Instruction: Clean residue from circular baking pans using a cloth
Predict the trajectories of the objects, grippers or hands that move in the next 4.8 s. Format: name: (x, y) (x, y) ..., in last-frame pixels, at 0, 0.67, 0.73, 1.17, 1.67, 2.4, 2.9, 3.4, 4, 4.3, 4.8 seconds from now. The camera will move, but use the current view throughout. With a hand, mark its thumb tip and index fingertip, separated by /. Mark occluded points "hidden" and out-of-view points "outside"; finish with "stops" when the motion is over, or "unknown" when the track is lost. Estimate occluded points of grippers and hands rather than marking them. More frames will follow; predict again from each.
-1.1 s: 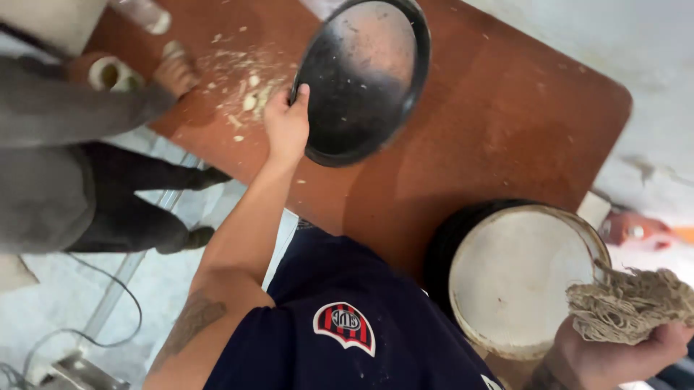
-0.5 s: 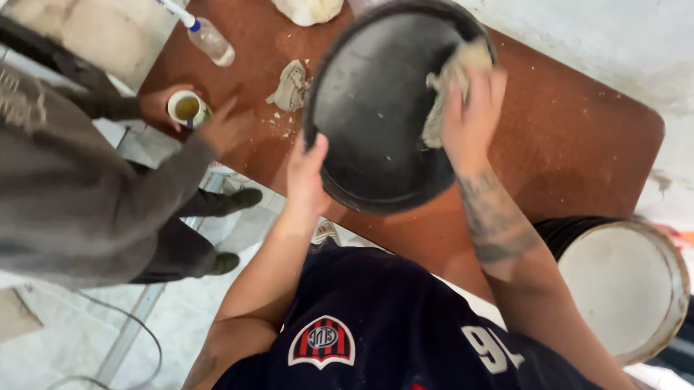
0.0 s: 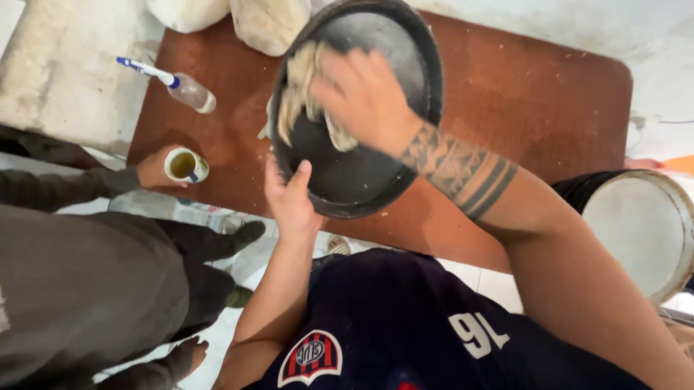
round black baking pan: (356, 106) (331, 82) (328, 76) (326, 77) (323, 83) (349, 85) (352, 89) (315, 86) (262, 57) (285, 60) (326, 54)
frayed beige cloth: (309, 92) (298, 87) (284, 93) (386, 36) (388, 53) (370, 28) hidden hidden (325, 92) (306, 163) (321, 163)
left hand: (306, 159)/(287, 139) (284, 133)/(272, 126) (270, 130)/(264, 125) (292, 154)/(273, 151) (292, 180)/(261, 160) (313, 179)/(288, 158) (308, 173)/(281, 145) (285, 183)/(252, 158) (257, 123)/(222, 114) (237, 129)/(205, 115) (290, 130)/(269, 125)
right hand: (324, 87)/(322, 83) (303, 71)/(303, 65) (293, 125)/(294, 118) (394, 17)/(404, 16) (403, 16)/(416, 16) (380, 0)/outside unknown

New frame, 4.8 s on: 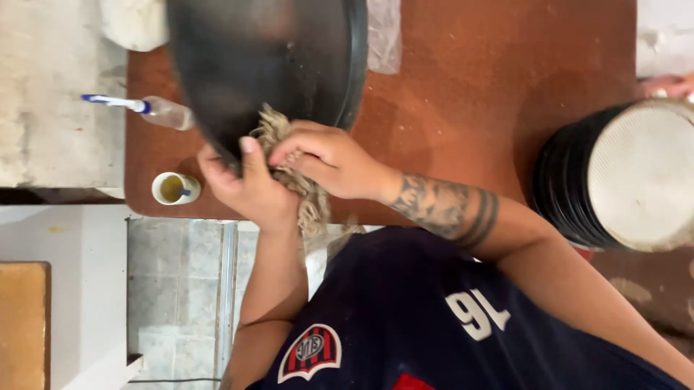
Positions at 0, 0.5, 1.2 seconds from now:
round black baking pan: (268, 54) (377, 75) (666, 175)
frayed beige cloth: (291, 168) (598, 141) outside
left hand: (251, 143)/(229, 141) (329, 150)/(302, 108) (608, 154)/(601, 142)
right hand: (293, 165)/(283, 174) (601, 153)/(595, 136) outside

